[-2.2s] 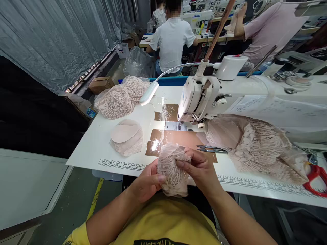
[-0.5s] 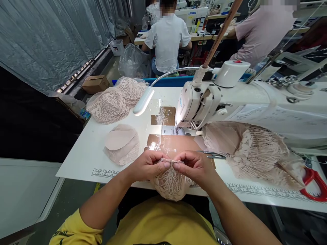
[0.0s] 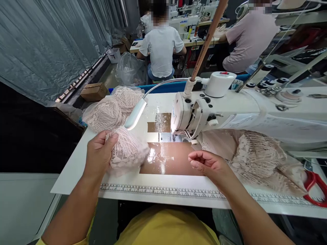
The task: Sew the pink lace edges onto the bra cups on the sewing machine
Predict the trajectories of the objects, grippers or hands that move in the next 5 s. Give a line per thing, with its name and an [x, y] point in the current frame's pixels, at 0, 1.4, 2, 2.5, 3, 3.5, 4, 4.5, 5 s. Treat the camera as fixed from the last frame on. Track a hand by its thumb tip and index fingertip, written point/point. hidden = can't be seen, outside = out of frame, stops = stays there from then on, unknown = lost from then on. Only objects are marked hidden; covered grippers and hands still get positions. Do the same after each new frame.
pink lace bra cup: [127, 150] [157, 140] [158, 137] [164, 172] [166, 167] [161, 157] [156, 154] stops
left hand: [121, 134]/[120, 140] [171, 144]/[175, 141] [162, 142]/[168, 136] [166, 160]/[170, 153] [171, 153]/[174, 144] [164, 149]/[173, 146] [167, 155]/[166, 158] [167, 159]/[171, 159] [168, 162]/[175, 159]
right hand: [190, 161]/[188, 158] [182, 149]/[174, 143] [184, 150]/[174, 144] [181, 152]/[173, 148] [183, 150]/[175, 145] [184, 149]/[177, 147] [181, 160]/[173, 156] [187, 169]/[176, 165] [187, 169]/[175, 164]

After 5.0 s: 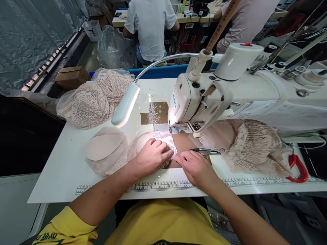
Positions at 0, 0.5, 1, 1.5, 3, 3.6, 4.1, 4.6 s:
pink lace bra cup: [152, 148] [152, 149] [152, 150] [152, 149] [149, 132] [147, 125] [150, 127] [158, 154]
left hand: [166, 157]/[173, 152] [166, 157]/[174, 152] [163, 150]/[169, 144] [163, 148]/[167, 144] [164, 140]/[170, 135] [161, 134]/[171, 130] [160, 133]/[160, 130] [163, 142]/[166, 139]
right hand: [185, 162]/[173, 157] [189, 158]/[175, 152] [187, 157]/[176, 153] [186, 157]/[175, 153] [181, 143]/[172, 141] [180, 141]/[170, 135] [181, 140]/[171, 134] [181, 138]/[174, 134]

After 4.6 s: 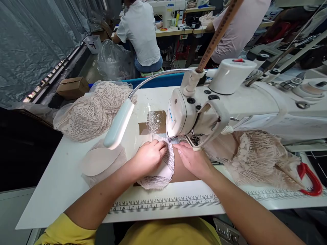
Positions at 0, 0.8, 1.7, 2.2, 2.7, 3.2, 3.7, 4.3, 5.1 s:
pink lace bra cup: [157, 167] [155, 160] [154, 147] [152, 142] [150, 141] [150, 140] [149, 141] stops
left hand: [162, 154]/[165, 150] [162, 154]/[169, 145] [167, 155]/[171, 148] [164, 148]/[169, 143] [168, 158]/[171, 151] [168, 155]/[171, 148] [168, 155]/[171, 149] [166, 155]/[169, 152] [168, 156]/[170, 153]
right hand: [180, 149]/[173, 145] [180, 152]/[171, 146] [180, 153]/[170, 146] [177, 151]/[168, 145] [180, 150]/[170, 144] [180, 153]/[170, 146] [180, 151]/[171, 145] [179, 154]/[169, 150] [180, 157]/[171, 156]

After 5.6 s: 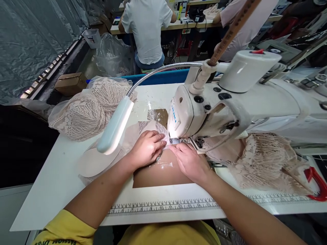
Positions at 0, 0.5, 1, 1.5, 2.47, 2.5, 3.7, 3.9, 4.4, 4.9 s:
pink lace bra cup: [146, 136] [142, 127] [136, 127] stops
pink lace bra cup: [99, 163] [99, 163] [100, 168] [151, 220] [161, 178] [161, 177] [162, 173] [163, 174] [163, 172] [158, 164]
left hand: [163, 147]/[167, 143] [152, 132]/[156, 129] [95, 151]/[87, 152] [149, 192]/[159, 173] [162, 149]/[160, 148] [162, 150]/[161, 148] [169, 157]/[171, 144] [170, 157]/[171, 146] [170, 155]/[167, 152] [167, 158]/[172, 152]
right hand: [180, 152]/[169, 146] [178, 154]/[170, 148] [178, 154]/[170, 149] [181, 159]/[174, 156] [175, 162]/[171, 160] [175, 161]/[171, 158] [178, 155]/[172, 149] [180, 153]/[173, 149] [180, 149]/[174, 146] [186, 150]/[176, 148]

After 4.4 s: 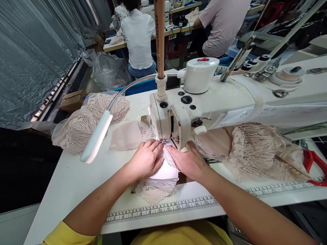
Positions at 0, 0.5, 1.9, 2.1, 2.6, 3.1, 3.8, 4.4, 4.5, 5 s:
pink lace bra cup: [158, 174] [153, 167] [147, 164] [147, 164] [148, 160] [149, 154] [147, 148] stops
left hand: [163, 157]/[161, 154] [160, 160]/[165, 154] [157, 162]/[166, 153] [157, 160]/[165, 151] [158, 156]/[166, 150] [158, 155]/[165, 147] [154, 158]/[159, 145] [150, 160]/[147, 167] [150, 170]/[151, 171] [158, 160]/[165, 151]
right hand: [172, 150]/[167, 148] [178, 151]/[169, 149] [174, 154]/[166, 151] [175, 153]/[167, 151] [174, 152]/[166, 152] [175, 152]/[165, 149] [176, 154]/[166, 151] [173, 157]/[164, 157] [173, 157]/[164, 157] [177, 157]/[165, 155]

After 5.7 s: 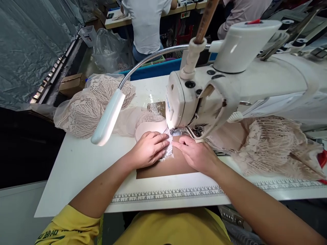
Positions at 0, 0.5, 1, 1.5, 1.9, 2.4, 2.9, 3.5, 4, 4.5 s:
pink lace bra cup: [154, 136] [154, 136] [154, 136] [154, 136] [153, 134] [152, 130] [151, 127] [152, 142] stops
left hand: [166, 151]/[171, 143] [167, 156]/[173, 150] [167, 164]/[173, 159] [167, 146]/[171, 139] [167, 145]/[171, 138] [165, 146]/[172, 140] [163, 140]/[169, 135] [166, 151]/[165, 146] [170, 153]/[173, 145] [159, 158]/[170, 149]
right hand: [184, 148]/[172, 143] [183, 151]/[172, 148] [181, 154]/[173, 154] [181, 156]/[177, 158] [183, 153]/[176, 154] [184, 144]/[173, 141] [184, 144]/[173, 140] [183, 142]/[177, 139] [182, 144]/[172, 139] [181, 144]/[172, 138]

